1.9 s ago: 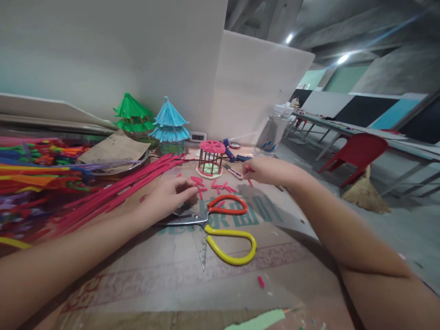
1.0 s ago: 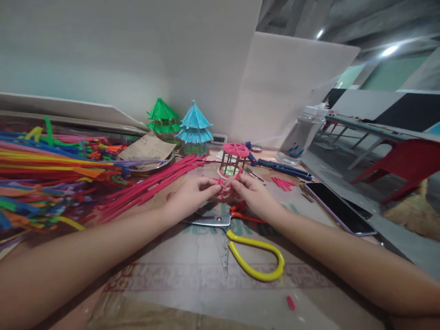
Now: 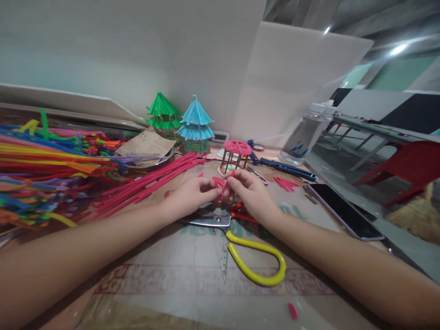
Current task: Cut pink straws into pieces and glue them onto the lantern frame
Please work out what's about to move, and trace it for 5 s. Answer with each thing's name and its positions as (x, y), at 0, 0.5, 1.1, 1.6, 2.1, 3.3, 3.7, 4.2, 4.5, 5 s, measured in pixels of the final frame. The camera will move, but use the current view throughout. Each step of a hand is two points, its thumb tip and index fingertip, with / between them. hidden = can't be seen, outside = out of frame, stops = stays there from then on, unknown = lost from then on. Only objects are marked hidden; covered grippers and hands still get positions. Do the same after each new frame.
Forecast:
right hand: (225, 178)/(224, 181) (220, 183)/(227, 186) (220, 184)/(224, 187) (221, 184)/(225, 186) (222, 182)/(227, 184) (222, 183)/(228, 184) (222, 182)/(229, 184) (221, 182)/(227, 184) (221, 181)/(226, 184) (219, 185)/(224, 188)

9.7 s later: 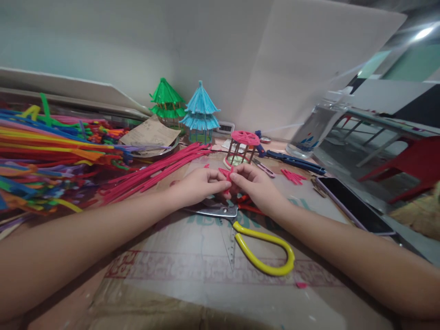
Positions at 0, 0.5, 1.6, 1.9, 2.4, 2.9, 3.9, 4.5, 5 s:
scissors with red and yellow handles: (241, 220) (241, 220) (241, 220) (241, 220) (241, 220) (241, 220) (241, 220) (240, 216) (280, 176)
pink straw segment: (230, 173) (227, 168) (229, 172) (228, 171) (228, 168) (231, 173) (229, 169) (225, 161) (221, 160)
left hand: (235, 184)/(228, 192) (234, 177)/(229, 187) (231, 184)/(226, 191) (231, 183)/(224, 191) (236, 180)/(230, 186) (237, 185)/(231, 192) (236, 182)/(226, 186) (233, 173)/(221, 177) (227, 171)/(221, 176)
right hand: (227, 174)/(232, 178) (226, 178)/(231, 169) (217, 197)/(224, 171) (219, 195)/(225, 169) (230, 171)/(228, 170) (225, 178)/(231, 179) (252, 228)/(234, 197) (250, 223)/(226, 203) (265, 185)/(257, 167)

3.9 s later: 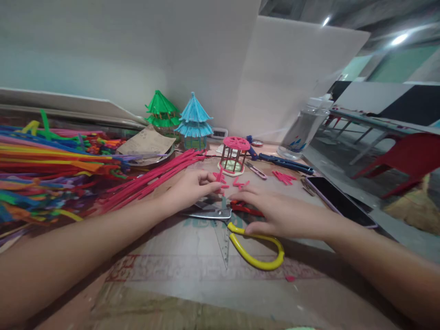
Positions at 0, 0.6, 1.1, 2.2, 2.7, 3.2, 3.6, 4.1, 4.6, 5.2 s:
scissors with red and yellow handles: (235, 222) (234, 217) (266, 178) (261, 190) (260, 191) (260, 191) (260, 191) (259, 191) (268, 184) (237, 216)
short pink straw piece: (217, 177) (217, 175) (212, 171) (218, 180) (219, 181) (219, 181) (219, 180) (219, 180) (207, 165) (233, 195)
pink straw segment: (221, 173) (217, 166) (213, 166) (221, 177) (221, 176) (221, 177) (221, 177) hidden hidden hidden
left hand: (227, 185)/(219, 189) (224, 177)/(214, 181) (219, 175)/(214, 180) (225, 188)/(220, 192) (225, 189)/(221, 192) (225, 189)/(222, 193) (225, 188)/(223, 192) (225, 187)/(221, 192) (215, 170)/(209, 175) (235, 198)/(229, 203)
right hand: (243, 227)/(226, 199) (242, 223)/(220, 205) (253, 187)/(246, 170) (253, 202)/(250, 195) (253, 203)/(250, 196) (252, 203)/(250, 197) (253, 203)/(248, 195) (250, 204)/(249, 197) (255, 196)/(256, 187) (236, 200)/(226, 194)

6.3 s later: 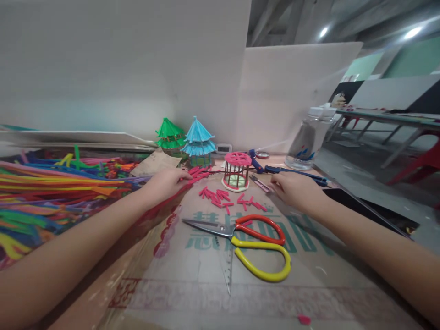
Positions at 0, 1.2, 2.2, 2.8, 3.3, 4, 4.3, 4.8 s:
left hand: (191, 182)/(195, 182) (219, 211)/(222, 212) (216, 207)/(220, 207) (216, 207)/(221, 207) (217, 208)/(221, 207) (217, 207)/(223, 208) (215, 207)/(222, 208) (207, 191)/(212, 189)

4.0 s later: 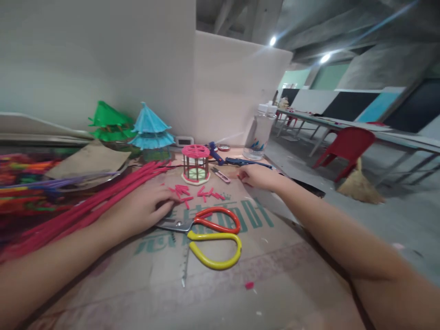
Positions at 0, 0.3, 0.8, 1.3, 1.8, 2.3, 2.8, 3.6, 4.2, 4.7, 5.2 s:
pink-topped lantern frame: (196, 164) (196, 164) (196, 164) (196, 164) (196, 164) (196, 164) (197, 164) (183, 175) (177, 174) stops
small pink thread snips: (221, 175) (221, 175) (217, 172) (217, 171) (217, 171) (217, 171) (217, 171) (219, 177) (150, 148) hidden hidden
pile of cut pink straw bits: (192, 194) (192, 194) (192, 194) (189, 200) (187, 207) stops
left hand: (175, 202)/(182, 202) (173, 203)/(182, 203) (162, 187)/(170, 185) (172, 191)/(182, 188) (171, 191)/(185, 189) (172, 186)/(176, 188) (191, 169)/(186, 156) (170, 176)/(169, 173) (146, 160)/(157, 157) (103, 160)/(98, 166) (106, 168)/(108, 171)
right hand: (246, 181)/(243, 180) (230, 176)/(233, 179) (217, 185)/(213, 181) (209, 194)/(197, 190) (206, 201)/(197, 191) (206, 200)/(198, 193) (216, 187)/(212, 187) (227, 181)/(224, 183) (154, 165)/(158, 169) (175, 198)/(176, 200) (178, 206)/(177, 211)

